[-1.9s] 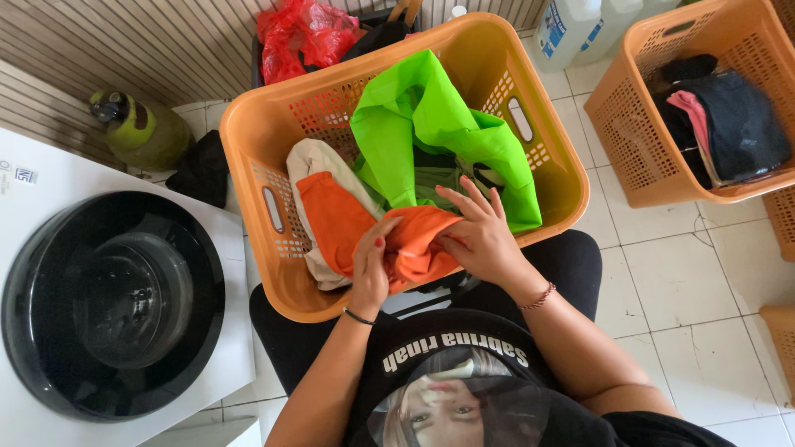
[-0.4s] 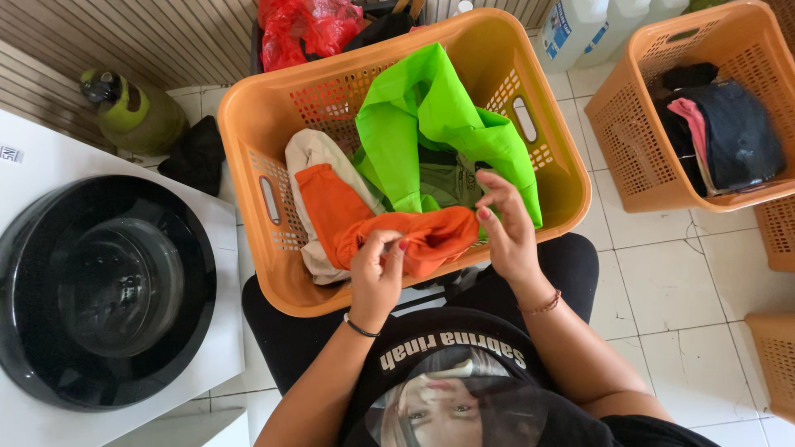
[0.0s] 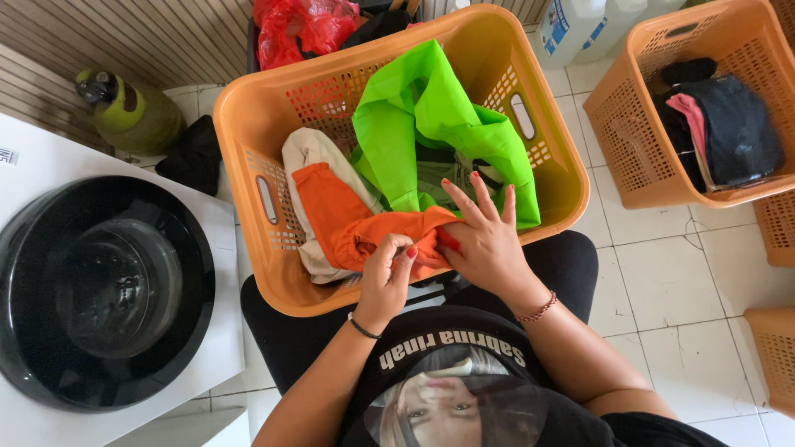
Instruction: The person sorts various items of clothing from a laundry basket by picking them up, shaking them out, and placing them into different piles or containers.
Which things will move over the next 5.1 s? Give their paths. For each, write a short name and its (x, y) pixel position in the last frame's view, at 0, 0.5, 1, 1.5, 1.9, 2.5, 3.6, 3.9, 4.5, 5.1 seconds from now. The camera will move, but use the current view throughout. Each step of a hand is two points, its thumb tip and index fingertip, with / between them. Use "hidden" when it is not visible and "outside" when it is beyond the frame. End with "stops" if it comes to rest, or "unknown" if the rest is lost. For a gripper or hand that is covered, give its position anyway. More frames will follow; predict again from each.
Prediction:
orange pants with elastic cuffs: (373, 232) (374, 231) (379, 233) (380, 231) (371, 230) (367, 229) (379, 230) (391, 233) (359, 231) (358, 231)
left hand: (414, 248)/(412, 248) (412, 260)/(405, 228) (410, 257)/(413, 246) (426, 263)/(411, 237) (395, 240)/(399, 236) (398, 239)/(402, 238) (415, 252)/(415, 236) (378, 237)/(380, 220) (403, 240)/(409, 236) (412, 254)/(404, 224)
right hand: (443, 247)/(452, 240) (447, 246)/(446, 243) (491, 239)/(492, 247) (478, 225)/(476, 231) (463, 218)/(460, 221) (444, 249)/(445, 241) (480, 234)/(481, 230) (514, 201)/(515, 201) (429, 260)/(428, 255) (443, 242)/(440, 248)

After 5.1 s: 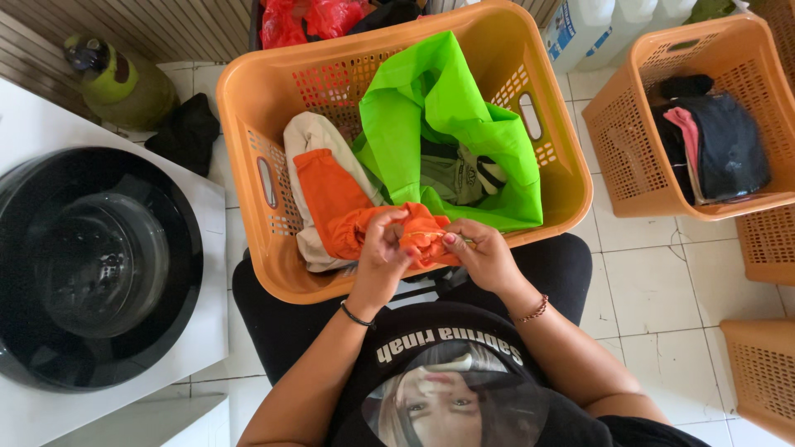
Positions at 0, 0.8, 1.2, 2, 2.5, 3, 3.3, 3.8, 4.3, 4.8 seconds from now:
orange pants with elastic cuffs: (360, 221) (409, 222) (432, 229) (356, 227) (333, 236) (350, 238) (357, 240) (363, 239) (344, 236) (344, 235)
left hand: (416, 247)/(409, 216) (409, 225)/(411, 215) (371, 237)/(353, 215) (304, 214)/(296, 202) (286, 216)/(278, 208) (331, 256)/(305, 223) (323, 243)/(307, 233) (336, 240)/(334, 239) (307, 219)/(317, 229) (310, 225)/(326, 231)
right hand: (446, 236)/(442, 243) (501, 235)/(514, 211) (636, 230)/(651, 206) (363, 243)/(358, 212) (364, 245)/(350, 206) (380, 213)/(361, 206) (384, 212)/(367, 204) (386, 210)/(373, 207) (363, 247)/(363, 242) (360, 253)/(363, 249)

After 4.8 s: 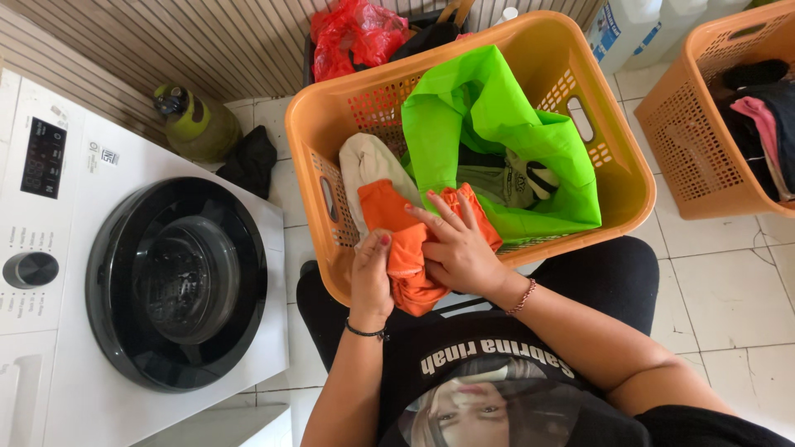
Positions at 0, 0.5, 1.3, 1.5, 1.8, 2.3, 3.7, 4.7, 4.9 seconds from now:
orange pants with elastic cuffs: (410, 243) (425, 240) (422, 246) (420, 249) (419, 249) (419, 230) (429, 232) (437, 228) (439, 227)
left hand: (378, 235)/(392, 240) (410, 259)/(376, 207) (390, 224)/(389, 229) (377, 221)/(382, 229) (386, 226)/(391, 231) (421, 248)/(413, 256) (418, 250)/(402, 213) (427, 255)/(424, 243) (420, 246)/(419, 241)
right hand: (425, 259)/(428, 256) (460, 226)/(467, 229) (451, 267)/(453, 258) (454, 276)/(457, 267) (440, 269)/(441, 257) (443, 244)/(449, 247) (457, 239)/(458, 236) (469, 242)/(471, 241) (483, 229)/(483, 227)

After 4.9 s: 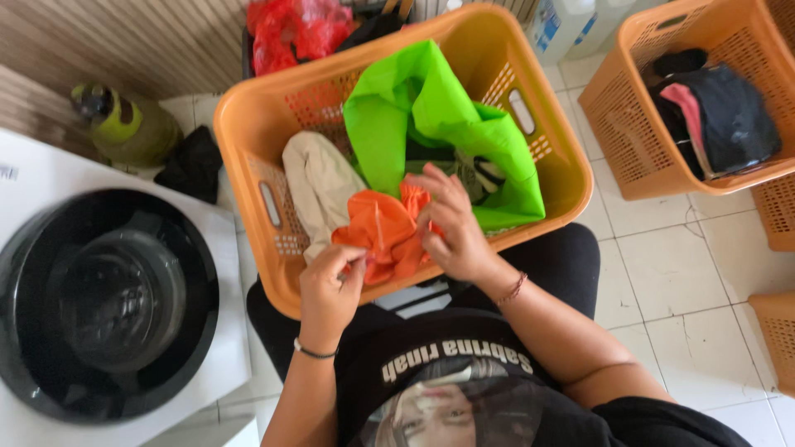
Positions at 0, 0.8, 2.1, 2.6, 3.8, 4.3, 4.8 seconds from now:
orange pants with elastic cuffs: (383, 233) (375, 243) (400, 234) (403, 234) (402, 223) (387, 238) (387, 237)
left hand: (364, 255)/(362, 249) (339, 242)/(344, 249) (383, 244)/(381, 241) (393, 241)/(390, 239) (402, 239)/(407, 236) (359, 252)/(366, 251) (377, 260)/(372, 244)
right hand: (429, 233)/(428, 231) (396, 254)/(397, 252) (442, 234)/(442, 239) (435, 243)/(429, 239) (428, 261)/(429, 256) (409, 270)/(408, 248) (424, 224)/(400, 222)

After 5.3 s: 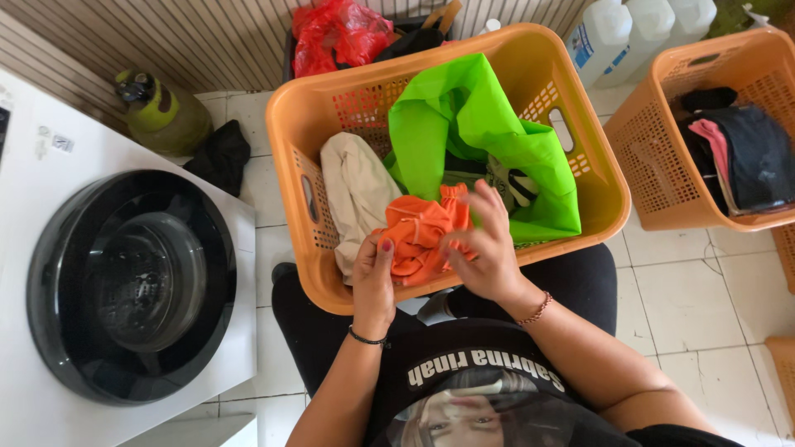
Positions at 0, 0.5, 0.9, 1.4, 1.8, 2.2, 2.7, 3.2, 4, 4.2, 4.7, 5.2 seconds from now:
orange pants with elastic cuffs: (422, 236) (420, 235) (431, 231) (426, 225) (404, 224) (398, 228) (398, 230) (400, 229) (409, 225) (412, 223) (473, 228) (457, 234)
left hand: (385, 239)/(398, 244) (396, 245)/(404, 243) (412, 254)/(414, 239) (339, 235)/(329, 220) (448, 256)/(439, 236) (395, 243)/(402, 234) (440, 264)/(430, 230) (433, 259)/(427, 242) (432, 254)/(428, 237) (447, 262)/(435, 225) (423, 259)/(418, 226) (426, 259)/(439, 234)
right hand: (446, 247)/(443, 239) (434, 267)/(440, 257) (453, 244)/(456, 239) (516, 207)/(514, 200) (455, 256)/(458, 237) (450, 254)/(447, 247) (457, 247)/(456, 237) (467, 238)/(467, 239) (454, 256)/(451, 238) (464, 259)/(468, 245) (624, 249)/(630, 235) (504, 267)/(513, 227)

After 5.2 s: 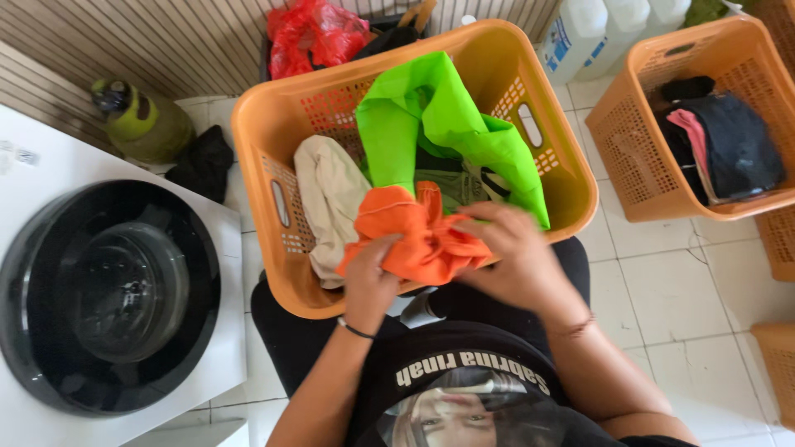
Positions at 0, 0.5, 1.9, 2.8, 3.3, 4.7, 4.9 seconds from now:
orange pants with elastic cuffs: (416, 236) (462, 246) (445, 222) (333, 236) (307, 284) (311, 207) (322, 231)
left hand: (390, 262)/(401, 236) (403, 257)/(399, 224) (393, 223)/(397, 223) (227, 271)/(220, 253) (219, 320)/(203, 290) (352, 229)/(325, 183) (434, 250)/(437, 205)
right hand: (462, 268)/(466, 228) (504, 233)/(500, 215) (509, 215)/(503, 184) (450, 195)/(436, 179) (373, 289)/(350, 224) (486, 220)/(478, 200) (474, 213)/(457, 198)

